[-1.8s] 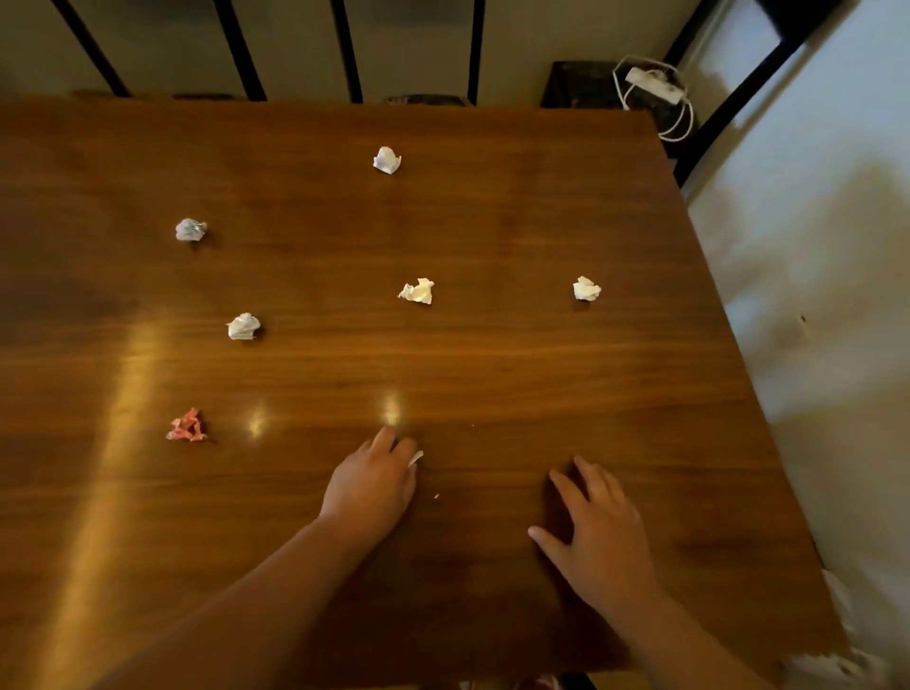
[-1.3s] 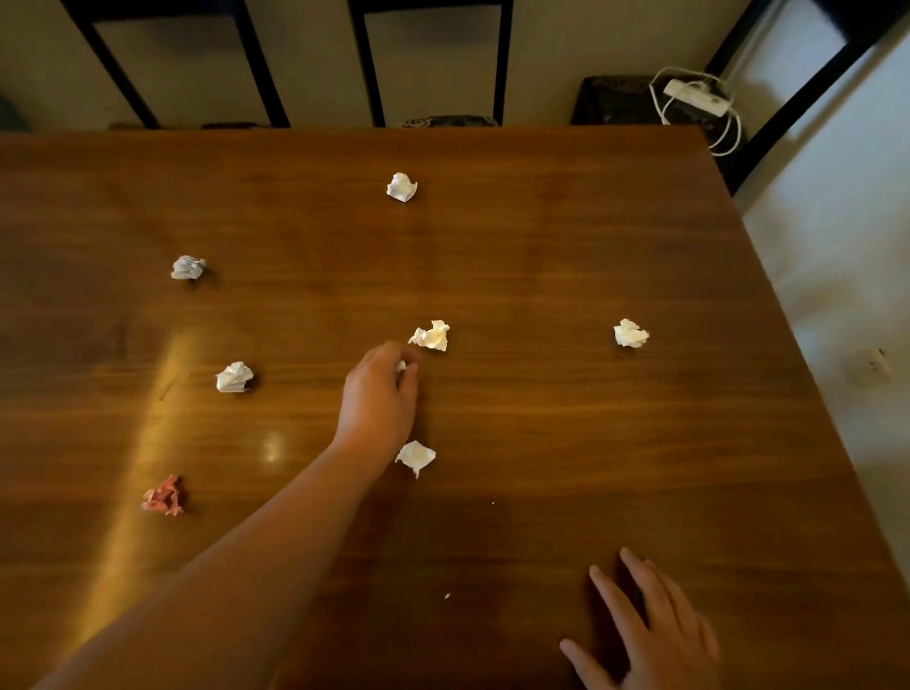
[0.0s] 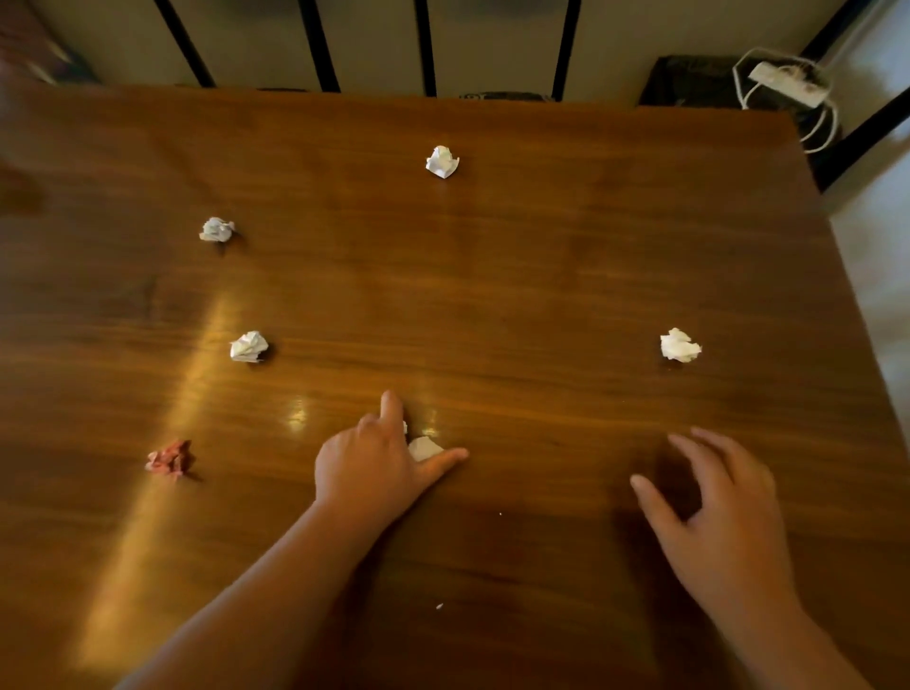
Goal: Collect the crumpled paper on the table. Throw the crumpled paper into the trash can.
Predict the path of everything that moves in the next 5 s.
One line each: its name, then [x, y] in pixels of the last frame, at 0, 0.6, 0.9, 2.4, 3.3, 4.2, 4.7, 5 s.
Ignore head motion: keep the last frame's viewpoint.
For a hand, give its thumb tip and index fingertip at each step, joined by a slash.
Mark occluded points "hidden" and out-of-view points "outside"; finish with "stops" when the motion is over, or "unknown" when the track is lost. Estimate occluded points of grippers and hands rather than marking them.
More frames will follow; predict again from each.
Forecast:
crumpled white paper ball: [424, 448] [425, 463] [405, 580] hidden hidden hidden hidden outside
crumpled cream paper ball: [404, 427] [442, 453] [381, 525] hidden hidden hidden hidden outside
crumpled white paper ball: [680, 346] [662, 347] [647, 426] outside outside hidden outside outside
left hand: [467, 449]/[397, 424] [432, 449]/[425, 455] [410, 484]/[414, 551] unknown
right hand: [632, 478]/[663, 435] [655, 354]/[665, 331] [648, 405]/[635, 414] outside outside unknown

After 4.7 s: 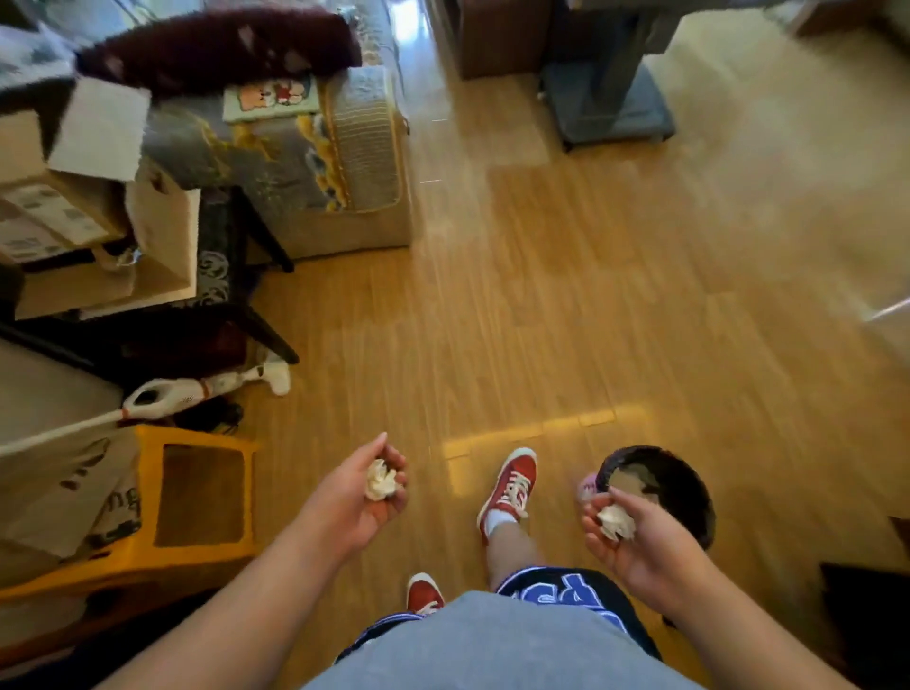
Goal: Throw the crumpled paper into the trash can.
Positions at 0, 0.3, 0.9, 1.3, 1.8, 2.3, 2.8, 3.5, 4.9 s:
crumpled white paper ball: [380, 481] [484, 327] [550, 186] [705, 128] outside outside outside outside hidden
crumpled cream paper ball: [380, 481] [484, 327] [550, 186] [705, 128] outside outside outside outside hidden
crumpled white paper ball: [616, 522] [683, 421] [714, 223] [814, 244] outside outside outside outside hidden
left hand: [391, 438]/[393, 455] [494, 298]/[498, 306] [560, 173]/[563, 174] [724, 123]/[723, 120] outside outside outside outside outside
right hand: [603, 489]/[590, 501] [673, 398]/[661, 404] [712, 213]/[705, 209] [819, 239]/[809, 228] outside outside outside outside outside

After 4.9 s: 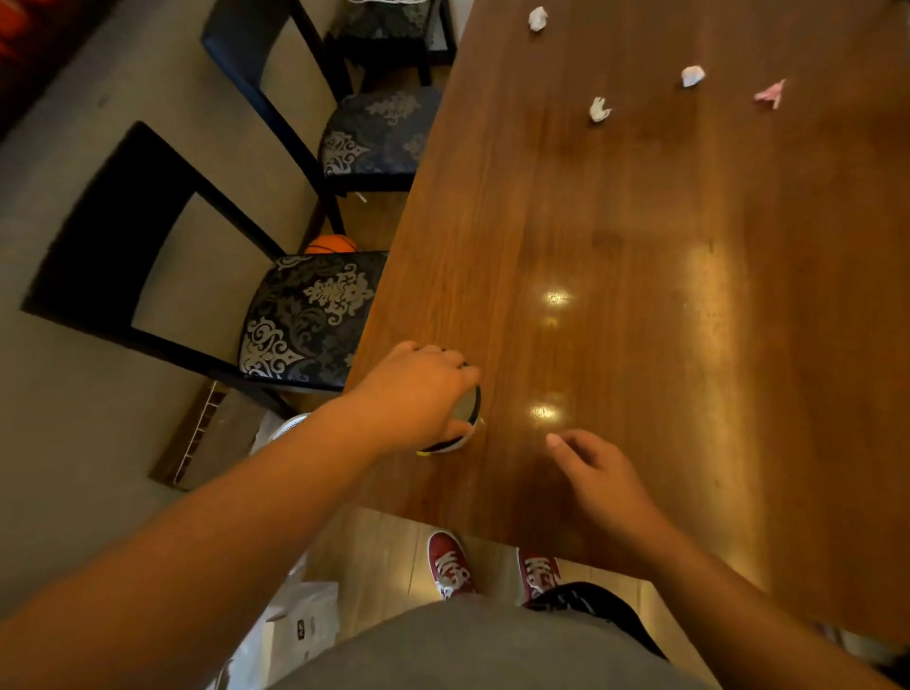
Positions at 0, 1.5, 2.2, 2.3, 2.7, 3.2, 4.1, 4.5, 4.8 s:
left hand: [475, 422]/[475, 376] outside outside outside outside outside outside outside outside
right hand: [550, 436]/[538, 444] outside outside outside outside outside outside outside outside

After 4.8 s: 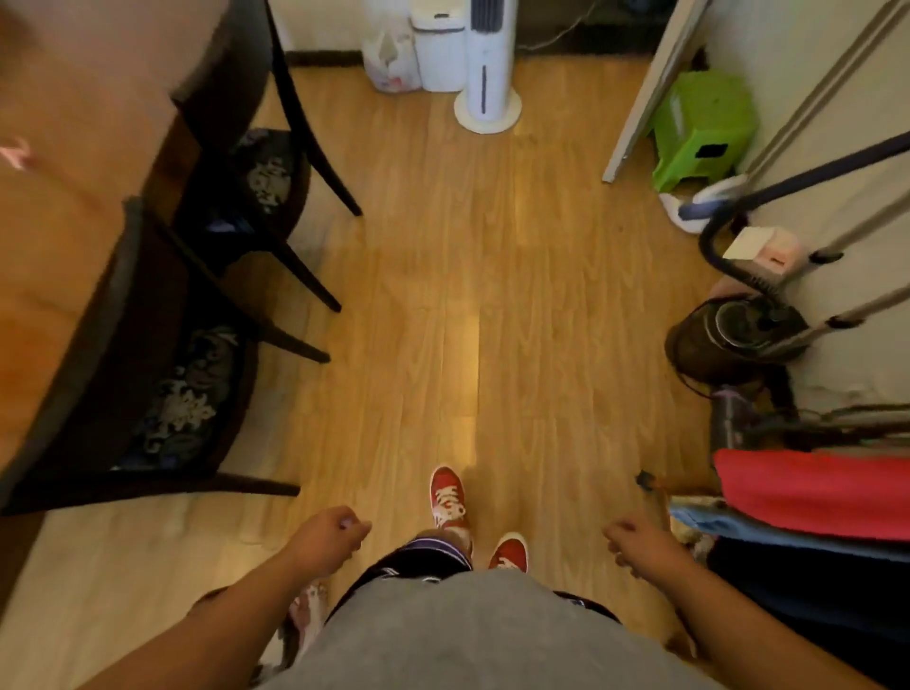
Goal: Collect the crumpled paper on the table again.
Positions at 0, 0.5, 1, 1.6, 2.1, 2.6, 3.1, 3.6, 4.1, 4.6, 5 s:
left hand: [368, 523]/[361, 540] [351, 374]/[343, 387] [404, 184]/[401, 199] [334, 153]/[332, 171] outside [168, 36]/[152, 52] [114, 67]/[78, 89] outside outside stops
right hand: [606, 530]/[613, 548] [562, 326]/[563, 338] [586, 235]/[592, 245] [455, 64]/[462, 71] outside outside [100, 45]/[76, 46] [6, 61]/outside outside outside outside

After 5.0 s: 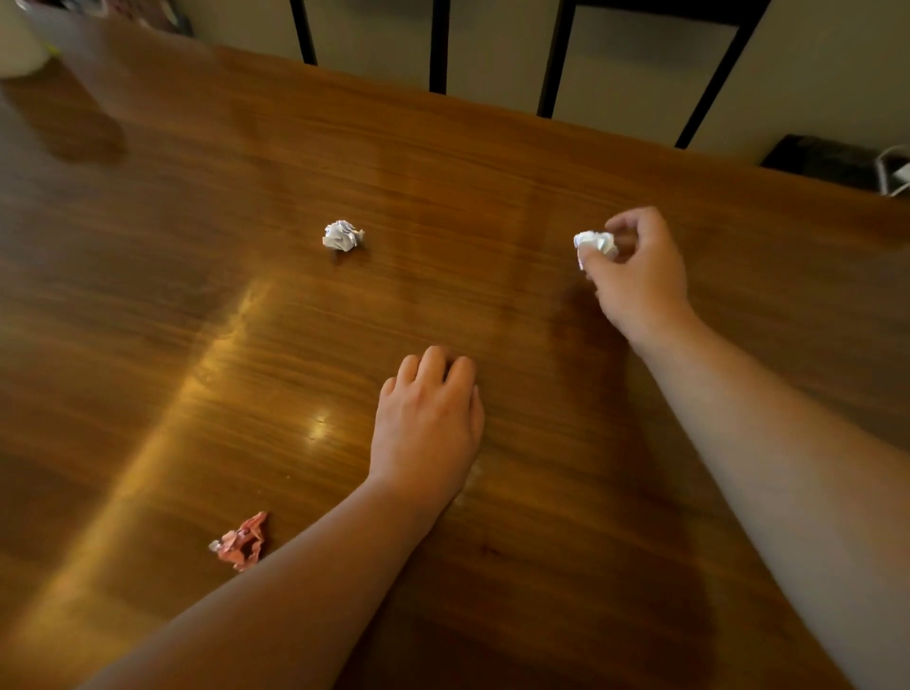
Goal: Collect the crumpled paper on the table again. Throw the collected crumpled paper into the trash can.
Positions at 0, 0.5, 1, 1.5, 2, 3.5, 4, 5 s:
crumpled white paper ball: [594, 246] outside outside hidden hidden hidden hidden outside
left hand: [474, 387]/[466, 382] [474, 624]/[472, 640] unknown
right hand: [583, 247]/[601, 230] outside unknown

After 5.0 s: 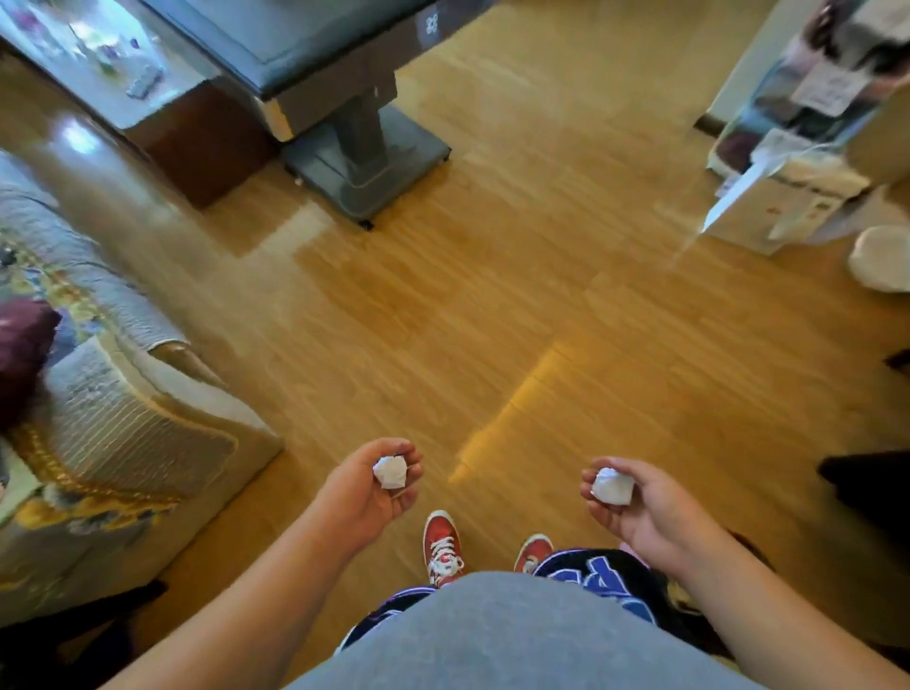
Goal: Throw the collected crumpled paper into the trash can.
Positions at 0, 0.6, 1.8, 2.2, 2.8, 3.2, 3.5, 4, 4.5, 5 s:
crumpled white paper ball: [390, 471] [617, 275] outside outside outside outside outside hidden hidden hidden
crumpled white paper ball: [613, 487] [768, 395] outside outside outside hidden hidden hidden hidden hidden
left hand: [411, 451]/[414, 450] [641, 270]/[636, 269] outside outside outside outside outside outside outside outside
right hand: [600, 464]/[590, 467] [762, 378]/[754, 375] outside outside outside outside outside outside outside outside

